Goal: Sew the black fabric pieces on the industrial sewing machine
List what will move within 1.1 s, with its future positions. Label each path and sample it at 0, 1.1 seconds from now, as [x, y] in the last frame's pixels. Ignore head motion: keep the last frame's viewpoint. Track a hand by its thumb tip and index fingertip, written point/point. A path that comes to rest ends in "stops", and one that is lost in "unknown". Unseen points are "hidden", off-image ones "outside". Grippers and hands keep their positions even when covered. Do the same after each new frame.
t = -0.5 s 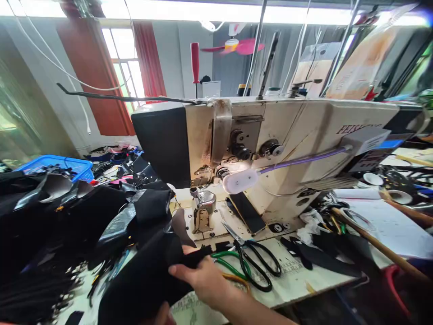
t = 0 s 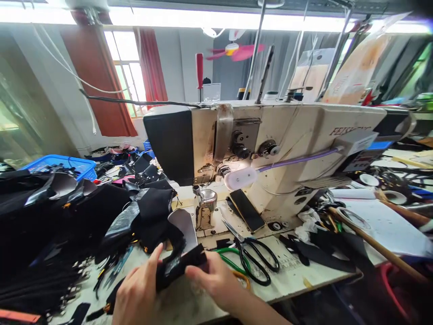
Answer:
black fabric shoe upper with gray lining: [173, 257] [165, 251]
black-handled scissors: [249, 250] [209, 274]
left hand: [154, 277]/[162, 248] [165, 262]/[161, 251]
right hand: [186, 270]/[181, 267] [213, 298]/[213, 261]

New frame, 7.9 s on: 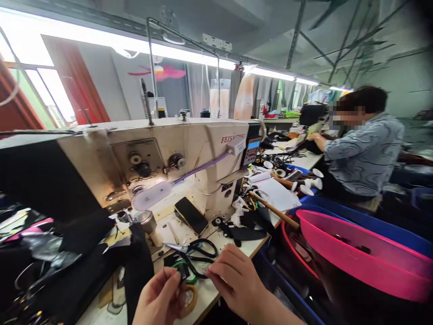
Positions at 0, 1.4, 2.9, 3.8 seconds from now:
black fabric shoe upper with gray lining: [137, 266] [96, 312] [105, 319] outside
small black fabric tab: [181, 271] [103, 291] [108, 276] [103, 277]
left hand: [179, 267]/[177, 277] [125, 315]/[118, 289] [112, 293]/[116, 296] [104, 309]/[122, 290]
right hand: [212, 270]/[211, 275] [100, 298]/[119, 293] [117, 292]/[128, 287] [111, 309]/[109, 305]

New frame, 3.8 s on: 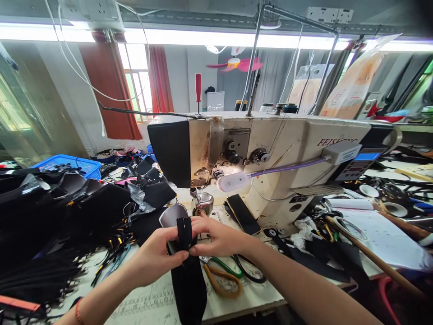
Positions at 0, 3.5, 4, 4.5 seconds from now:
black fabric shoe upper with gray lining: [186, 266] [204, 212] [208, 213] [216, 211]
small black fabric tab: [184, 231] [202, 198] hidden hidden
left hand: [185, 255]/[195, 248] [203, 198]/[203, 200] [200, 196]/[202, 196] [199, 192]/[201, 194]

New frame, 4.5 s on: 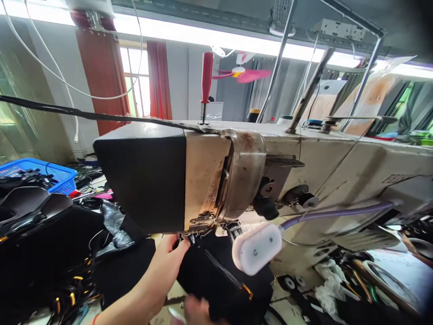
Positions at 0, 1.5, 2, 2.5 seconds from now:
black fabric shoe upper with gray lining: [220, 275] [205, 274] [196, 265] [200, 265]
teal thread snips: [177, 315] [187, 310] stops
left hand: [194, 236]/[196, 236] [198, 241]/[181, 253] [195, 242]/[179, 255] [178, 239]/[179, 238]

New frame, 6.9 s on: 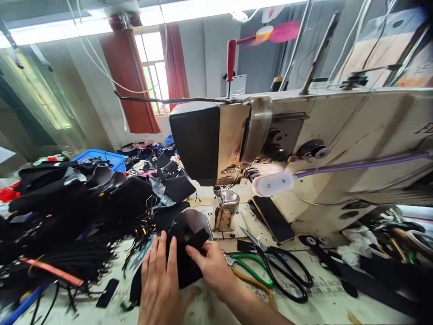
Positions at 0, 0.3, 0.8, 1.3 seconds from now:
black fabric shoe upper with gray lining: [177, 255] [189, 253] [195, 257] [192, 259]
black-handled scissors: [274, 260] [274, 260] [278, 268] [222, 287]
small black fabric tab: [198, 239] [210, 244] [219, 252] [209, 247]
left hand: [189, 275]/[176, 241] [182, 257]/[186, 236] [195, 263]/[193, 248] [198, 265]/[191, 251]
right hand: [185, 246]/[183, 251] [216, 255]/[211, 250] [283, 290]/[271, 266] [222, 312]/[223, 274]

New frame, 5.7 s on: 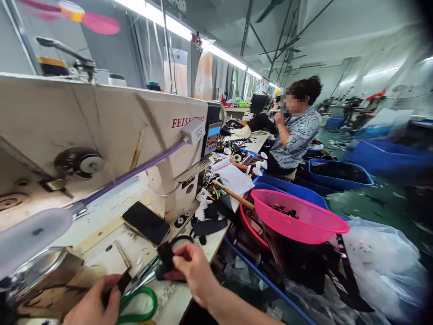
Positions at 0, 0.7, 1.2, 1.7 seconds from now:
small black fabric tab: hidden hidden outside [125, 300]
small black fabric tab: [166, 257] [139, 261] [126, 279] hidden
right hand: [164, 260]/[171, 255] [149, 269]/[141, 262] [136, 293]/[122, 296] [142, 297]/[135, 300]

